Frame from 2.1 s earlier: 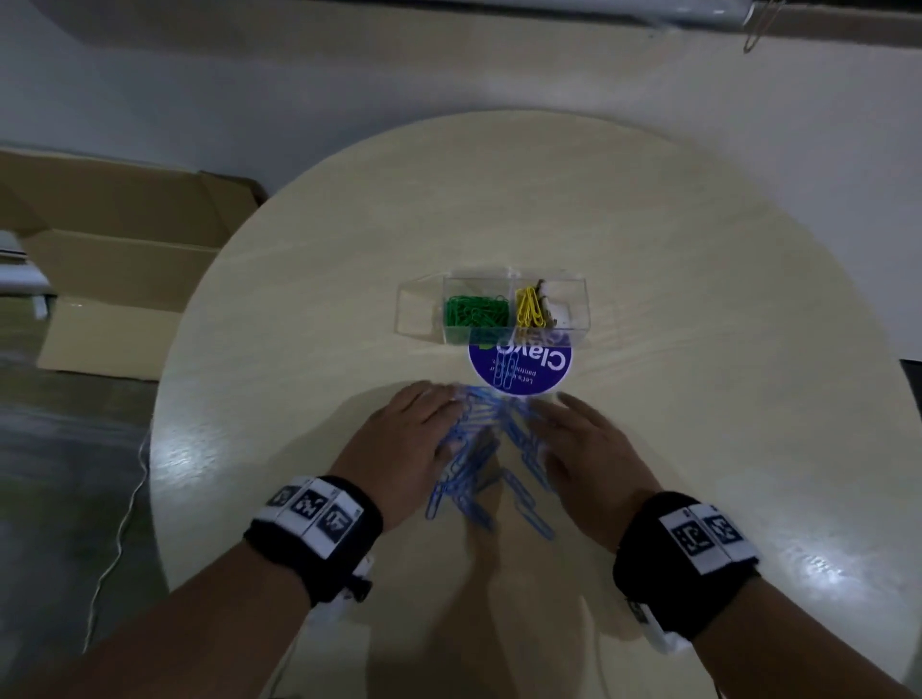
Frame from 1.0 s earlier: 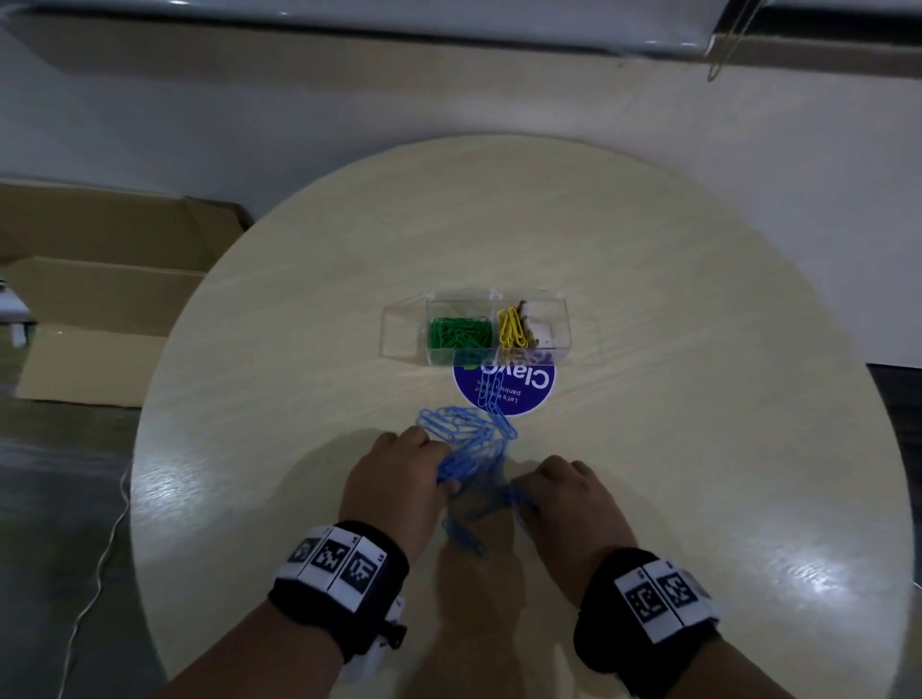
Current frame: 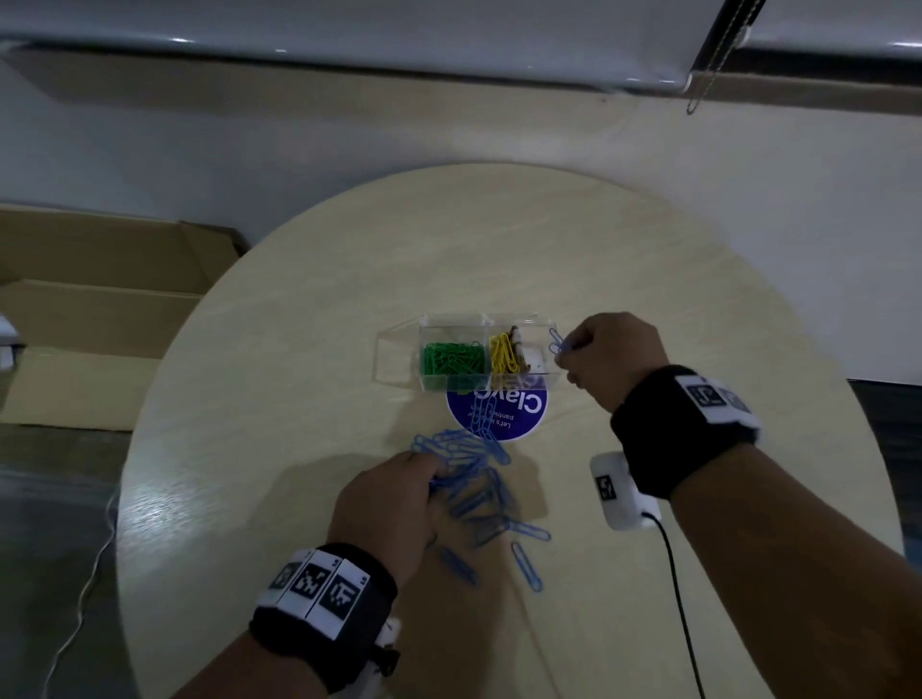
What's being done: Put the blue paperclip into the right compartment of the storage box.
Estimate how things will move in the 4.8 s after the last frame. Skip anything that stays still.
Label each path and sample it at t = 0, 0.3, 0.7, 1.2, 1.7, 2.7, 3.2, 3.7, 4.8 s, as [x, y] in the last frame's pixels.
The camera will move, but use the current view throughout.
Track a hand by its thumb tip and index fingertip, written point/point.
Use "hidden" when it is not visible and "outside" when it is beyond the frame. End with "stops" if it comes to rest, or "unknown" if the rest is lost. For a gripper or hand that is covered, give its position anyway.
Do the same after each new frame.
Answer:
blue paperclip: [558, 342] [535, 361] hidden hidden hidden hidden hidden hidden hidden
bunch of blue paperclips: [438, 480] [448, 469] [522, 339] [535, 360] [535, 360] [535, 360] [535, 360] [535, 360] hidden
bunch of blue paperclips: hidden hidden hidden hidden hidden hidden hidden [419, 513] [554, 298]
bunch of blue paperclips: hidden hidden hidden hidden hidden hidden [495, 464] [498, 469] [594, 413]
left hand: [448, 487]/[448, 474] [465, 470]/[461, 465] [518, 354]/[509, 356] [524, 307]/[530, 320] [435, 538]/[441, 500] [383, 544]/[380, 513] [414, 517]/[424, 503] [437, 545]/[415, 510] [548, 305]/[546, 316]
right hand: [557, 355]/[566, 359] [549, 332]/[561, 324] [582, 380]/[588, 373] [614, 393]/[613, 388] [500, 591]/[504, 542] [508, 438]/[507, 432] [490, 478]/[482, 447] [503, 474]/[495, 464] [602, 434]/[599, 428]

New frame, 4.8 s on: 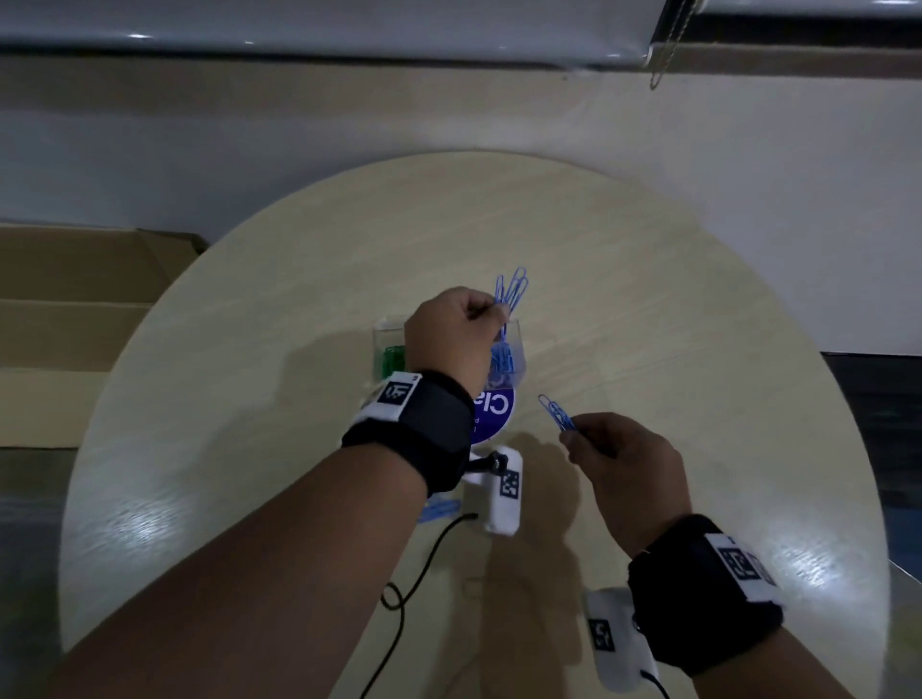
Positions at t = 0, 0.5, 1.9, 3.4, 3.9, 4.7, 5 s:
bunch of blue paperclips: [558, 414] [542, 340] hidden hidden hidden hidden hidden
blue paperclip: hidden hidden hidden [395, 484] [369, 489] [383, 460] [476, 354]
bunch of blue paperclips: hidden hidden hidden hidden [439, 508] [486, 511] [522, 454]
left hand: [502, 302]/[502, 313] [443, 326]/[442, 332] [375, 480]/[382, 468] [369, 532]/[391, 501] [357, 508]/[357, 487] [369, 480]/[376, 466] [466, 361]/[470, 352]
right hand: [567, 435]/[563, 429] [552, 356]/[553, 356] [486, 522]/[484, 511] [480, 448]/[440, 411] [434, 521]/[447, 467] [481, 520]/[480, 511] [530, 478]/[528, 472]

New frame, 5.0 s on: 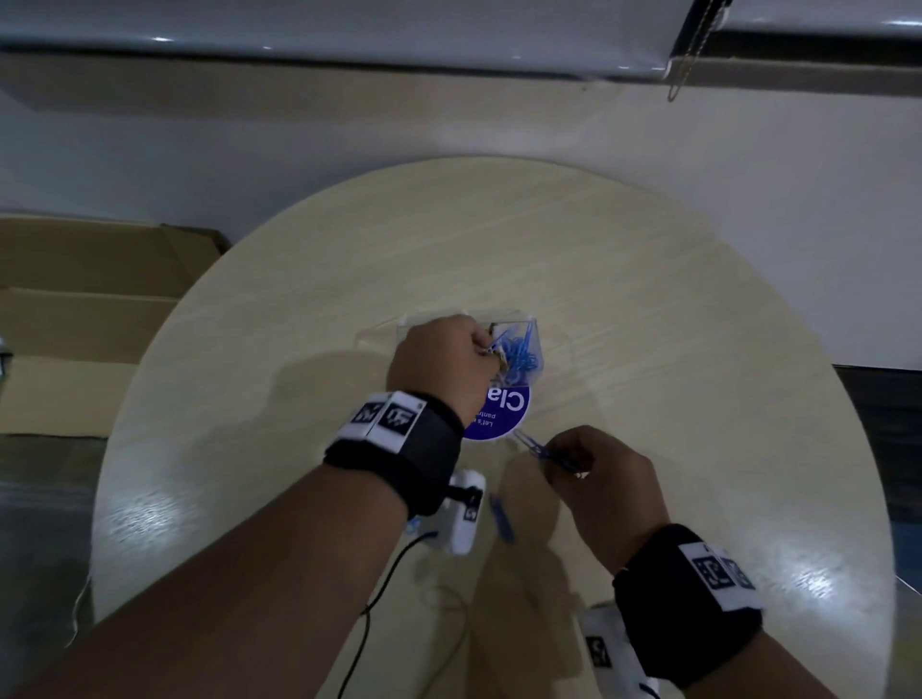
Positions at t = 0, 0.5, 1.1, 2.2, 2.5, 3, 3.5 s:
clear plastic storage box: [504, 349] [504, 349] [504, 349] [504, 349] [504, 349] [504, 349] [468, 350]
bunch of blue paperclips: [539, 448] [565, 357] hidden hidden hidden hidden hidden
bunch of blue paperclips: [415, 525] [415, 525] [407, 519] [511, 326] hidden hidden hidden
blue paperclip: [501, 519] [501, 519] [491, 508] [575, 388] [544, 340] hidden hidden
left hand: [487, 357]/[491, 348] [463, 316]/[486, 305] [419, 525]/[405, 507] [509, 336]/[505, 329] [488, 298]/[489, 297] [379, 327]/[385, 332] [397, 306]/[405, 299]
right hand: [546, 472]/[545, 466] [566, 371]/[573, 367] [497, 515]/[517, 503] [574, 407]/[591, 405] [544, 355]/[555, 352] [510, 373]/[525, 355] [538, 292]/[519, 309]

